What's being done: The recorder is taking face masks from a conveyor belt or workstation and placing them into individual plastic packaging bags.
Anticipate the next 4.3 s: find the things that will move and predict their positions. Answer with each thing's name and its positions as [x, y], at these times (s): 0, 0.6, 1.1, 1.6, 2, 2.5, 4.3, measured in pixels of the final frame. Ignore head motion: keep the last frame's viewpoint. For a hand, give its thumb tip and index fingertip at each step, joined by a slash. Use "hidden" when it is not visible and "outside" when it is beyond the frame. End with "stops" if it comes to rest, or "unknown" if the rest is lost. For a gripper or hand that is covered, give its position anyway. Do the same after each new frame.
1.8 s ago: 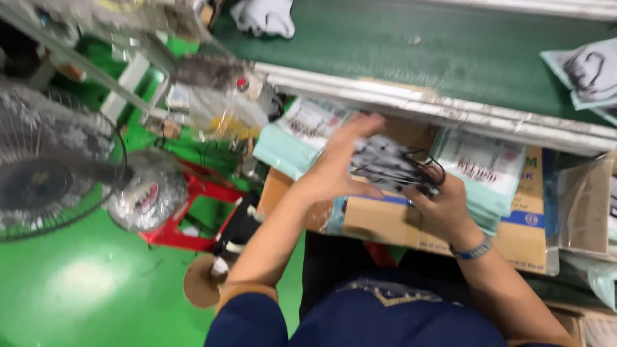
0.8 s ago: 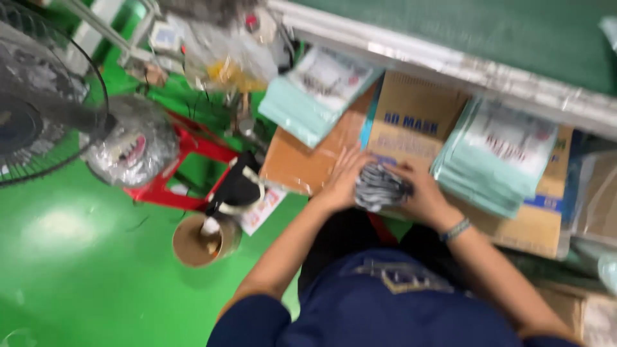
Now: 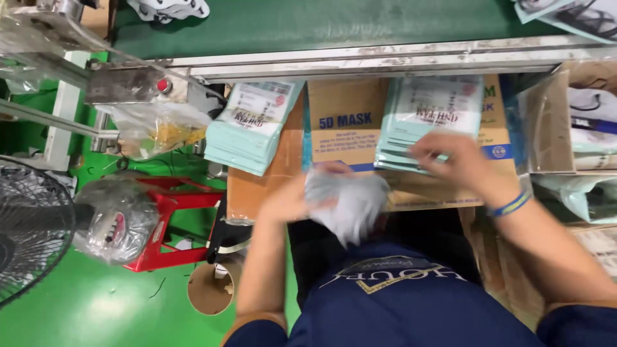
stack of grey face masks: [347, 202] [413, 183] [399, 142] [388, 138] [447, 208] [403, 237] hidden
mint-edged plastic mask bag: [436, 114] [424, 111] [432, 124] [429, 121] [433, 202] [399, 219] hidden
stack of grey face masks: [169, 8] [169, 8] [169, 8] hidden hidden hidden outside
left hand: [336, 207]/[347, 174] [415, 190]/[411, 170] [386, 152]/[393, 139] [388, 141]/[387, 128] [440, 209]/[442, 196] [386, 208]/[373, 183] outside
right hand: [417, 160]/[411, 151] [438, 115]/[446, 113] [434, 117]/[421, 111] [384, 167]/[378, 136] [425, 192]/[409, 165] unknown

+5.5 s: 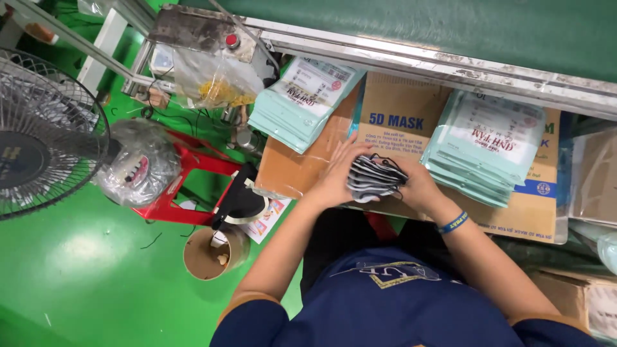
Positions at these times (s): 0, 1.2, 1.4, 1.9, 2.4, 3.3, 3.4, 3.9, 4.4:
stack of grey face masks: [376, 177] [397, 171] [380, 194] [464, 208] [466, 164] [484, 243] [470, 232] [465, 236] [475, 216]
mint-edged plastic mask bag: [490, 137] [490, 137] [490, 137] [480, 131] [497, 154] [474, 232] [465, 219] [467, 231] [478, 209]
left hand: [375, 197]/[369, 144] [385, 208]/[382, 161] [362, 196]/[377, 171] [445, 205]/[451, 190] [445, 168]/[456, 156] [454, 242]/[451, 236] [447, 227]/[440, 219] [447, 226]/[446, 217] [449, 203]/[446, 189]
right hand: [382, 189]/[380, 158] [400, 195]/[402, 172] [463, 178]/[461, 168] [493, 146]/[501, 140] [502, 156]/[493, 140] [467, 219]/[464, 182] [473, 221]/[468, 203] [488, 213]/[479, 205] [508, 206]/[506, 184]

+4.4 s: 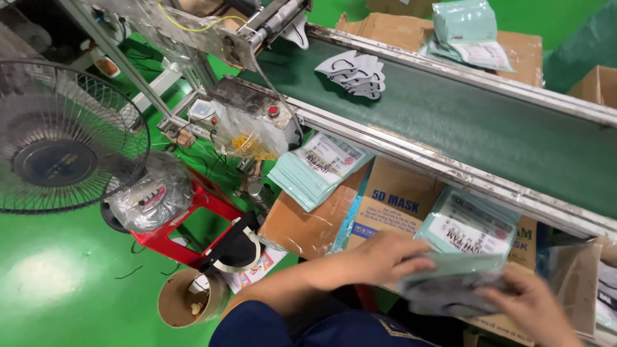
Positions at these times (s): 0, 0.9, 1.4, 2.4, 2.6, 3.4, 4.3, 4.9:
mint-edged plastic mask bag: [453, 283] hidden hidden hidden outside stops
stack of grey face masks: [353, 74] [383, 66] [401, 213] [408, 241] [375, 217] [448, 254] [473, 231] [476, 216]
mint-edged plastic mask bag: [470, 227] [470, 227] [470, 227] [470, 227] [470, 227] [471, 245] [478, 225] [481, 214]
left hand: [428, 271]/[426, 258] [379, 75]/[374, 74] [380, 244]/[375, 167] [380, 262]/[382, 237] [349, 223]/[357, 215] [416, 253]/[427, 246] [448, 257]/[451, 245] [443, 238]/[443, 231]
right hand: [483, 291]/[482, 270] [485, 218]/[484, 207] [408, 246]/[409, 227] [387, 281]/[395, 247] [460, 260]/[460, 253] [476, 247]/[467, 236] [474, 259]/[482, 229] [451, 257]/[465, 226]

